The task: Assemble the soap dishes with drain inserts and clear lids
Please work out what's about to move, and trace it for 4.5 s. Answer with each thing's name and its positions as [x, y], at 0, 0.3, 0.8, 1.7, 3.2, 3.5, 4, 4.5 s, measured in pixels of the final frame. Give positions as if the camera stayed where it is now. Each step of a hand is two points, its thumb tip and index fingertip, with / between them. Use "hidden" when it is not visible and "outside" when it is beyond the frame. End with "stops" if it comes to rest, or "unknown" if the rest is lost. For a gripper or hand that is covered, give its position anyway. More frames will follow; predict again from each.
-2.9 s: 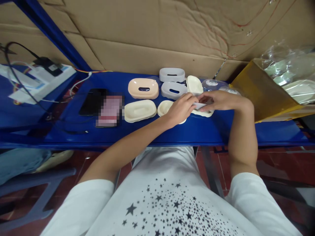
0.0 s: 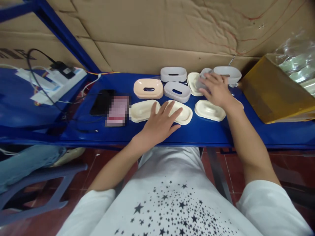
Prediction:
gray drain insert: [177, 91] [177, 91] [174, 91] [179, 119] hidden hidden hidden [179, 129]
gray drain insert: [173, 74] [173, 74] [173, 74] [173, 74] [174, 121] [174, 123] [173, 125] [173, 118]
gray drain insert: [204, 79] [207, 79] [199, 82] stops
cream soap dish base: [179, 113] [176, 112] [185, 124] [179, 121] hidden hidden hidden hidden
left hand: [178, 125]/[182, 110] [158, 122]/[162, 105] [171, 132]/[172, 129] [169, 130]/[173, 123] [171, 137]/[170, 127] [167, 138]/[169, 129] [169, 139]/[169, 125] [167, 135]/[172, 131]
right hand: [200, 90]/[196, 83] [199, 89]/[195, 89] [179, 107]/[174, 95] [183, 135]/[178, 127] [184, 136]/[168, 127] [185, 139]/[168, 131] [183, 140]/[172, 133] [183, 124]/[177, 120]

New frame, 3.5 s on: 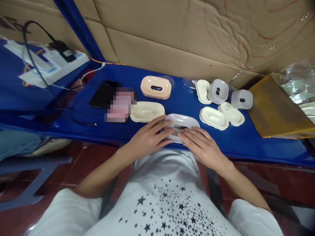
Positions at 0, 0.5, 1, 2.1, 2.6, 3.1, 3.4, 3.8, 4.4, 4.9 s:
gray drain insert: hidden hidden [184, 133] [184, 128] [183, 128] [183, 128] [181, 129] [180, 128] [178, 128] [177, 130]
gray drain insert: [182, 127] [182, 129] [183, 122] [171, 88] stops
clear plastic lid: [190, 85] [190, 85] [190, 85] [190, 85] [189, 82] [190, 83] [194, 73] [178, 125] [176, 126] [173, 128]
left hand: [171, 141]/[175, 132] [174, 142]/[175, 128] [172, 138]/[178, 135] [170, 141]/[181, 137] [171, 142]/[182, 138] [169, 140]/[181, 138] [168, 138]/[181, 135] [173, 138]/[178, 120] [173, 139]/[175, 117] [174, 140]/[177, 117]
right hand: [189, 144]/[176, 134] [187, 145]/[180, 137] [191, 129]/[185, 124] [205, 98]/[201, 94] [187, 88]/[182, 82] [190, 87]/[191, 77] [195, 89]/[194, 68] [178, 141]/[177, 118] [179, 141]/[173, 120] [178, 141]/[172, 121]

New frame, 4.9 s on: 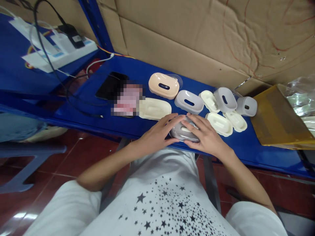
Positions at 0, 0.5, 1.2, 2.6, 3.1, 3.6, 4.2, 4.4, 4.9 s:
peach drain insert: [164, 86] [164, 86] [169, 103] [171, 122] [169, 123] [171, 128] [171, 127] [169, 126] [169, 125]
gray drain insert: [185, 130] [198, 110] [203, 111] stops
cream soap dish base: [155, 109] [157, 111] [167, 122] [171, 123] [169, 125] [171, 129] hidden hidden hidden
clear plastic lid: [185, 128] [198, 108] [203, 109] stops
clear plastic lid: [176, 81] [176, 81] [176, 81] [176, 81] [176, 81] [175, 97] [172, 125] [170, 124] [170, 124]
left hand: [180, 140]/[185, 117] [165, 124]/[167, 118] [165, 131]/[171, 127] [157, 132]/[162, 124] [159, 135]/[161, 129] [163, 141]/[167, 127] [163, 142]/[166, 130] [161, 140]/[163, 129] [161, 137]/[163, 128]
right hand: [183, 141]/[180, 121] [197, 115]/[195, 103] [181, 112]/[175, 108] [170, 98]/[162, 83] [180, 138]/[176, 135] unknown

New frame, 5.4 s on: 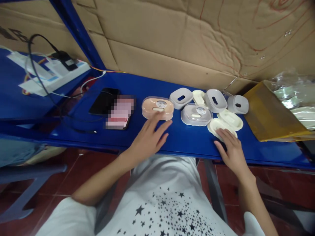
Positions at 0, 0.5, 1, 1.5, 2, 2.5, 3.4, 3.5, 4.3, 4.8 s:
gray drain insert: [181, 98] [181, 98] [188, 88] [167, 135] [167, 136] stops
gray drain insert: [238, 104] [238, 104] [238, 104] [238, 104] [237, 103] [240, 127] stops
cream soap dish base: [221, 129] [177, 137] [167, 136] [166, 137] [166, 137] [168, 136] [168, 135] [168, 135] hidden hidden
cream soap dish base: [231, 119] [231, 119] [231, 119] [231, 119] [231, 119] [227, 130] [224, 137] stops
clear plastic lid: hidden hidden hidden hidden hidden hidden [231, 101] [230, 103] [168, 135] [169, 134]
left hand: [165, 132]/[172, 121] [170, 149]/[172, 143] [162, 147]/[165, 125] [162, 149]/[168, 133] [159, 147]/[165, 140] [160, 146]/[164, 143] [160, 146]/[164, 143] [160, 146]/[164, 143] [162, 148]/[163, 125] [162, 146]/[168, 129]
right hand: [215, 142]/[216, 129] [196, 114]/[184, 110] [193, 103]/[192, 98] [173, 151]/[163, 142] [228, 112]/[229, 106] [238, 128]/[234, 123] [228, 102]/[233, 96] [228, 103]/[234, 97] [176, 150]/[169, 133] [175, 149]/[171, 132]

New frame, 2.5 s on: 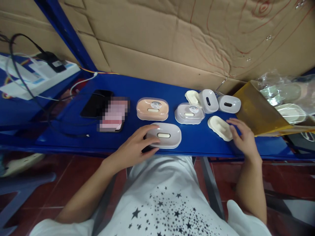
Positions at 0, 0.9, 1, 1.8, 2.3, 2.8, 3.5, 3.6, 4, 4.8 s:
gray drain insert: [164, 136] [164, 135] [164, 135] [164, 137] [165, 136] [157, 108] stops
gray drain insert: [209, 101] [209, 101] [209, 101] [209, 101] [209, 101] [209, 101] [220, 118] [220, 132] [200, 139] [168, 135]
cream soap dish base: [220, 128] [217, 134] [217, 134] [217, 134] [217, 134] [217, 134] [217, 134] [219, 139] [199, 142] [167, 137]
clear plastic lid: hidden [223, 101] [222, 103] [164, 135] [165, 134] [158, 105] [156, 103] stops
left hand: [156, 147]/[160, 143] [156, 147]/[160, 143] [156, 146]/[160, 143] [158, 148]/[159, 126] [158, 147]/[163, 129] [154, 119]/[156, 104] [167, 143]/[174, 132] [169, 144]/[174, 134] [171, 152]/[178, 137] [161, 150]/[168, 131]
right hand: [230, 126]/[226, 121] [221, 102]/[224, 95] [221, 103]/[225, 97] [172, 150]/[164, 133] [171, 149]/[166, 132] [219, 110]/[221, 104] [224, 131]/[223, 123] [226, 144]/[223, 136] [203, 154]/[202, 142] [177, 150]/[168, 140]

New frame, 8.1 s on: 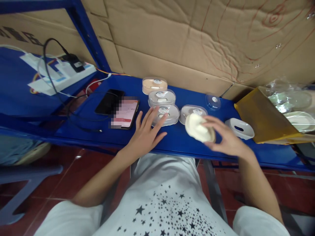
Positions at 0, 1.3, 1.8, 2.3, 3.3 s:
gray drain insert: [240, 128] [243, 126] [224, 138] [186, 141] [184, 140]
cream soap dish base: [200, 128] [180, 142] [184, 142] [183, 143] hidden
clear plastic lid: [213, 102] [213, 102] [213, 102] [213, 102] [182, 137]
left hand: [165, 133]/[169, 116] [170, 152]/[169, 151] [172, 151]/[178, 142] [173, 156]/[180, 141] [173, 151]/[176, 127]
right hand: [205, 140]/[201, 125] [218, 125]/[218, 114] [224, 154]/[223, 143] [198, 142]/[194, 133] [188, 153]/[183, 137]

